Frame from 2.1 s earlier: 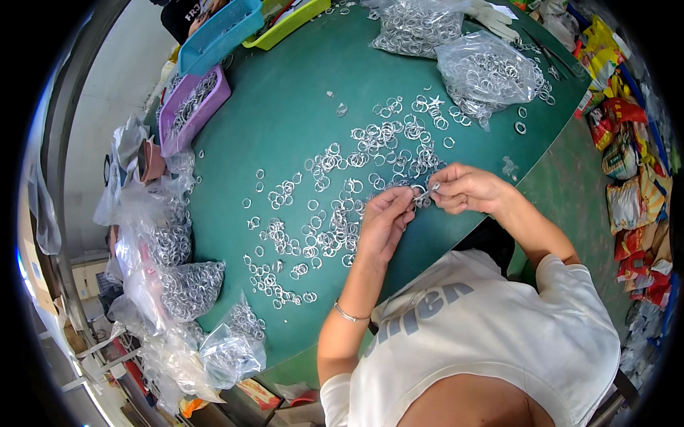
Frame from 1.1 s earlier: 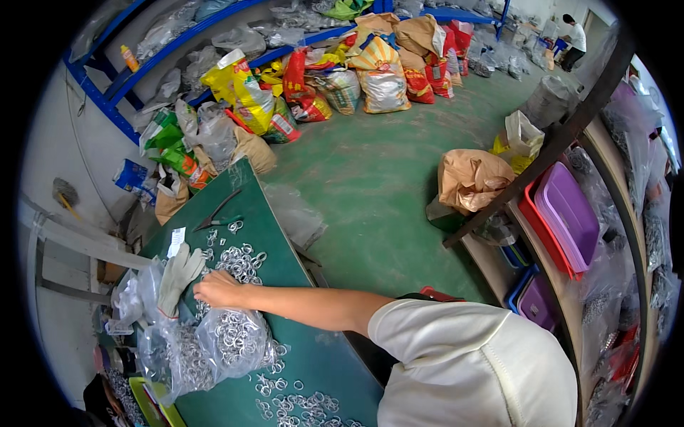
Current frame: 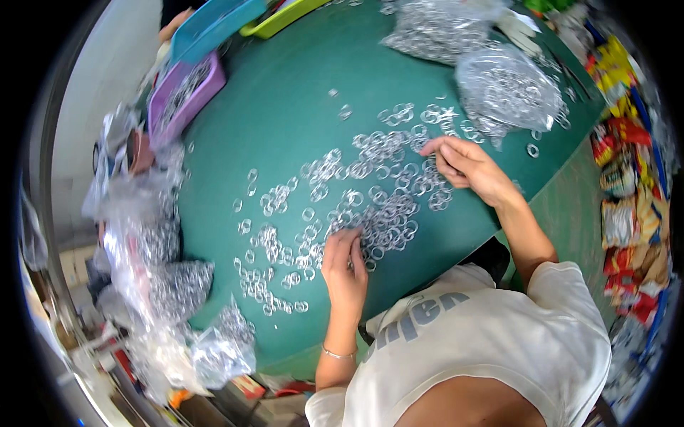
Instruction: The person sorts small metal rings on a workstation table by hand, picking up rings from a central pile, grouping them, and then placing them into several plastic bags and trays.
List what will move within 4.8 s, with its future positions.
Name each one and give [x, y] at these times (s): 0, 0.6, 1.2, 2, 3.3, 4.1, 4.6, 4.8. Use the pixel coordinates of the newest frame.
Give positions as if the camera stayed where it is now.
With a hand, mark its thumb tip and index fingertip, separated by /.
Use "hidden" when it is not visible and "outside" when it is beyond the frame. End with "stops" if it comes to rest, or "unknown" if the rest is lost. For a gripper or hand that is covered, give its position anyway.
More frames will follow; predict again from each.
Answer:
silver metal ring: hidden hidden hidden [266, 284] [275, 322] [218, 265] hidden hidden
left hand: [352, 241]/[357, 231] [339, 274]/[325, 254] [309, 286]/[291, 277] [268, 290]/[268, 280] [260, 315]/[266, 295] [200, 265]/[198, 250] [103, 243]/[104, 243] [129, 247]/[122, 236]
right hand: [441, 150]/[428, 155] [419, 180]/[411, 164] [351, 224]/[342, 212] [311, 239]/[301, 237] [329, 265]/[296, 254] [347, 249]/[332, 243] [351, 237]/[338, 228] [339, 256]/[312, 238]

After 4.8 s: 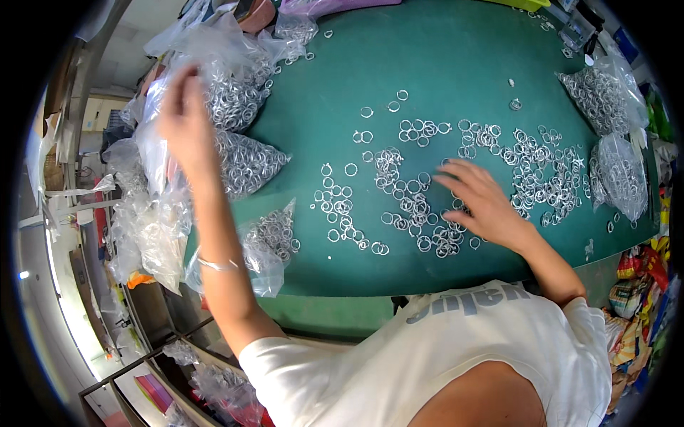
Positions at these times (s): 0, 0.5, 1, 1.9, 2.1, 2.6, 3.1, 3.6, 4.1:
tangled cluster of metal rings: [388, 161] [388, 161] [388, 161] [384, 160] [381, 165] [400, 187] [408, 195] stops
left hand: [210, 84]/[206, 68] [401, 239]/[406, 228] [359, 220]/[358, 199] [391, 174]/[372, 157] [384, 178]/[370, 169] [392, 187]/[389, 179] [396, 196]/[393, 180] [406, 204]/[400, 188] [399, 200]/[397, 193]
right hand: [448, 220]/[439, 189] [495, 202]/[495, 192] [431, 197]/[422, 183] [408, 166]/[400, 141] [396, 170]/[386, 153] [423, 187]/[424, 175] [413, 202]/[411, 192] [413, 188]/[414, 193] [414, 196]/[422, 198]

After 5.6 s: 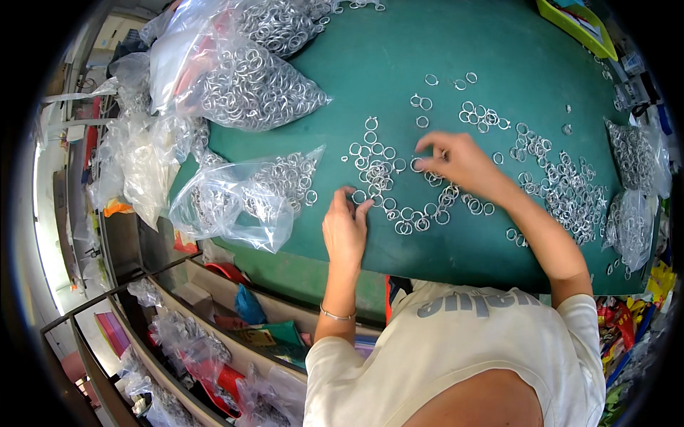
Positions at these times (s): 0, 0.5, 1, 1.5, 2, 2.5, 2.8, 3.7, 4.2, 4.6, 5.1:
handful of silver rings: hidden [523, 180] [546, 134] [538, 149] [558, 164] [542, 145] hidden hidden hidden [607, 220] [603, 211]
small handful of silver rings: hidden [384, 210] [485, 124] [498, 148] hidden hidden hidden [525, 173] [542, 163] [554, 156] [555, 170]
left hand: [369, 202]/[351, 194] [381, 192]/[389, 183] [500, 133]/[498, 123] [513, 159]/[509, 146] [529, 145]/[527, 138] [515, 158]/[517, 140] [533, 146]/[537, 129] [538, 180]/[543, 177] [565, 176]/[569, 167] [565, 170]/[562, 165] [553, 173]/[553, 166]
right hand: [426, 160]/[433, 156] [516, 157]/[504, 166] [532, 130]/[533, 126] [537, 150]/[537, 143] [555, 169]/[553, 164] [544, 152]/[548, 142] [567, 183]/[567, 169] [575, 186]/[580, 182] [574, 198]/[578, 194] [610, 215]/[605, 196] [580, 198]/[584, 187]

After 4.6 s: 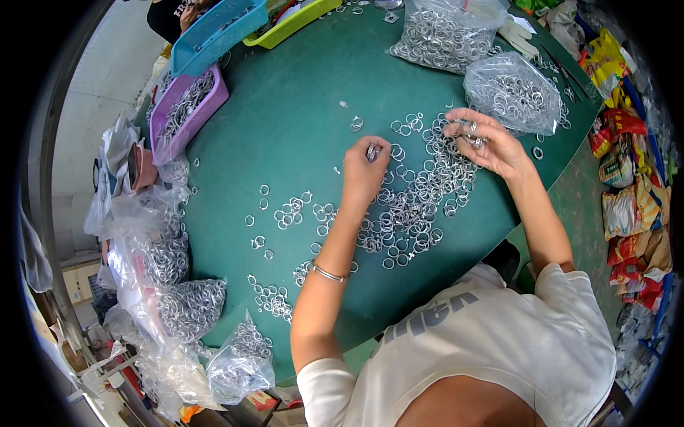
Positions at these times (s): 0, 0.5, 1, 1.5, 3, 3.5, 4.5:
handful of silver rings: [469, 132] [462, 126] [456, 121] [451, 116] hidden [370, 255] hidden
small handful of silver rings: [372, 153] [379, 165] [387, 180] [395, 196] hidden [359, 316] hidden
left hand: [392, 149]/[388, 146] [400, 150]/[394, 145] [414, 128]/[409, 126] [389, 180]/[400, 183] [345, 295]/[340, 297] [367, 305]/[366, 303] [386, 235]/[382, 225]
right hand: [465, 128]/[445, 118] [442, 136]/[435, 124] [443, 127]/[440, 103] [446, 112]/[431, 109] [356, 267]/[346, 261] [358, 261]/[354, 257] [425, 188]/[420, 177]

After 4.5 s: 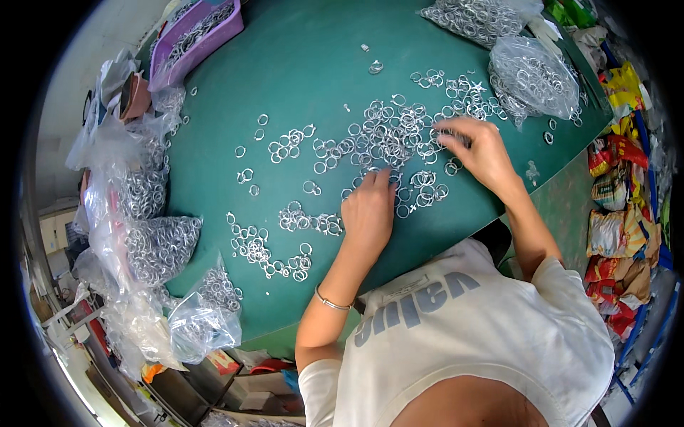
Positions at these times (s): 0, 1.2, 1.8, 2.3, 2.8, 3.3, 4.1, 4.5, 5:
handful of silver rings: hidden [476, 159] [390, 207] [397, 205] [386, 204] [394, 206] [389, 215] [384, 231] [386, 249]
small handful of silver rings: hidden [334, 211] [360, 211] [349, 237] [346, 236] [340, 243] hidden hidden [319, 243]
left hand: [390, 187]/[388, 175] [350, 195]/[350, 179] [354, 204]/[362, 189] [365, 218]/[361, 201] [362, 225]/[367, 214] [356, 222]/[356, 214] [354, 240]/[354, 233] [355, 241]/[357, 240] [339, 227]/[349, 229]
right hand: [441, 144]/[437, 132] [460, 160]/[460, 153] [373, 218]/[370, 213] [378, 207]/[381, 219] [372, 207]/[364, 210] [375, 211]/[374, 212] [375, 224]/[377, 226] [376, 238]/[383, 229] [380, 239]/[383, 234]

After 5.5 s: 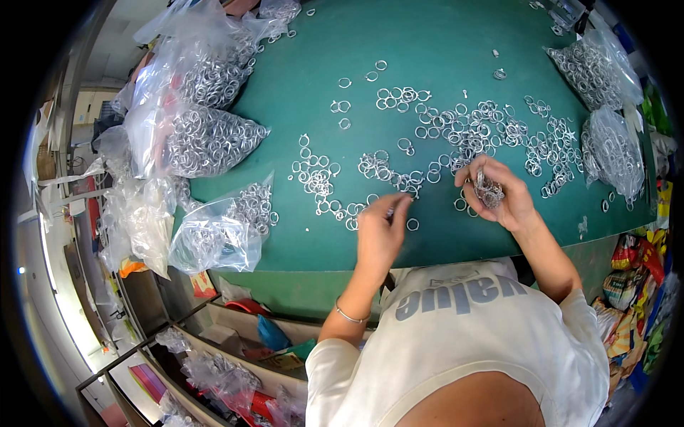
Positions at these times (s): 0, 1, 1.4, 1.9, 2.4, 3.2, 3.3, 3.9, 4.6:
handful of silver rings: [487, 190] [418, 159] [424, 161] [428, 171] [428, 179] [424, 184] [423, 186] [422, 187] [426, 196]
small handful of silver rings: [384, 199] [367, 196] [368, 192] [374, 197] [377, 203] [365, 200] [366, 194] [369, 216] [374, 207]
left hand: [403, 201]/[400, 190] [389, 183]/[384, 169] [395, 183]/[396, 174] [394, 179]/[397, 175] [397, 185]/[396, 177] [385, 184]/[386, 179] [379, 180]/[383, 175] [387, 189]/[384, 190] [392, 193]/[397, 195]
right hand: [485, 160]/[478, 177] [393, 163]/[399, 169] [404, 154]/[403, 162] [408, 171]/[407, 164] [406, 185]/[406, 181] [404, 164]/[407, 178] [402, 172]/[404, 183] [401, 193]/[407, 191] [407, 198]/[410, 193]

